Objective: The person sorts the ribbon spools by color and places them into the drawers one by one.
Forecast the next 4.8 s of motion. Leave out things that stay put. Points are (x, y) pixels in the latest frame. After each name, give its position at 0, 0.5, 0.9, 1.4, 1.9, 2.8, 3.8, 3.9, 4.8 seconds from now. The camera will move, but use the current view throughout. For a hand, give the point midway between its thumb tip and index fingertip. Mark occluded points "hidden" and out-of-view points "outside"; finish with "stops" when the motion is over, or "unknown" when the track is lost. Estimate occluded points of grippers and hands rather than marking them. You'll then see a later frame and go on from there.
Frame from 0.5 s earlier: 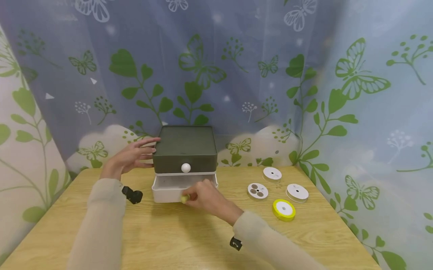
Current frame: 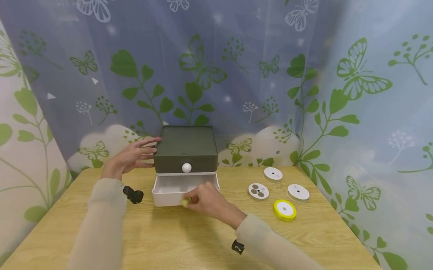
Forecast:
white drawer with yellow-green knob: (185, 191) (185, 193) (185, 195) (185, 197) stops
right hand: (186, 199) (186, 203) (187, 206) (186, 211) (187, 214) (186, 215) (187, 215) (189, 212) (248, 191)

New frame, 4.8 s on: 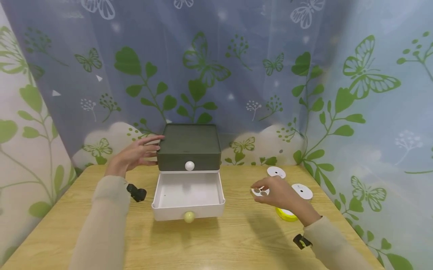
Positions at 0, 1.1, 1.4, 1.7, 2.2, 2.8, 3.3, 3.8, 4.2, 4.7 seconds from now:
yellow ribbon spool: (288, 213) (288, 213) (286, 210) (286, 210) (285, 211) (283, 210) (271, 199) (258, 195) (249, 192) (229, 188)
right hand: (251, 190) (272, 203) (275, 204) (275, 207) (276, 208) (274, 207) (263, 198) (252, 195) (243, 192) (226, 189)

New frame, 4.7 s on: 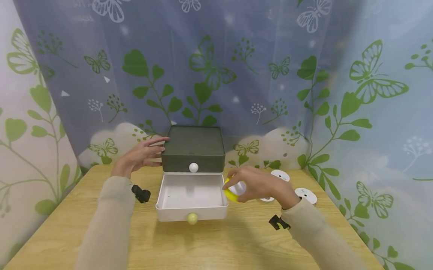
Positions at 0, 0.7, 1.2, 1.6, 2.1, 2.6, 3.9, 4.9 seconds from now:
yellow ribbon spool: (235, 191) (210, 191) (204, 192) (203, 193) (202, 194) (200, 194) (205, 196) (207, 193)
right hand: (230, 192) (208, 194) (203, 194) (203, 196) (201, 197) (199, 197) (198, 195) (195, 204)

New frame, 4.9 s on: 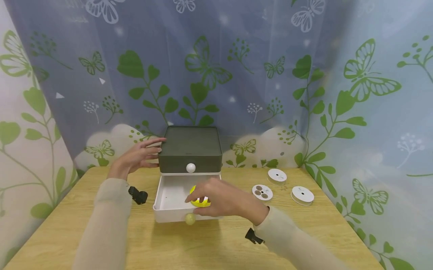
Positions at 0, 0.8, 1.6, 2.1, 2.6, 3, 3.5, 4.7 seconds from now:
white drawer with yellow-green knob: (189, 200) (189, 200) (189, 200) (189, 200) (189, 197) (189, 195) (189, 191) (189, 184)
right hand: (192, 205) (195, 220) (191, 220) (191, 217) (191, 212) (192, 206) (190, 199) (191, 187)

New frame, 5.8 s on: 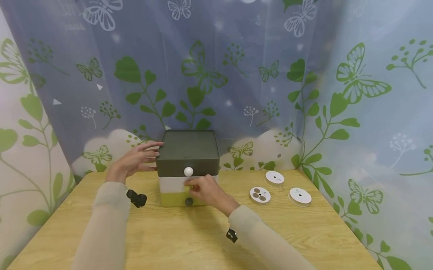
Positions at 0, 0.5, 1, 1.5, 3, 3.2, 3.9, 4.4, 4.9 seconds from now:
right hand: (189, 185) (188, 186) (193, 189) (192, 197) (189, 199) (189, 199) (189, 203) (189, 206) (188, 209)

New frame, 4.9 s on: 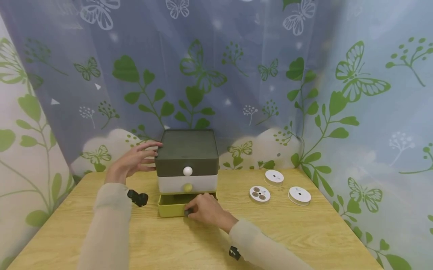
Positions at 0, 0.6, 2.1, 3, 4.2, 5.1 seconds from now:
yellow-green drawer with dark knob: (186, 205) (187, 206) (187, 207) (187, 209) (186, 213) (186, 216)
right hand: (188, 209) (188, 209) (188, 209) (188, 215) (186, 223) (186, 229)

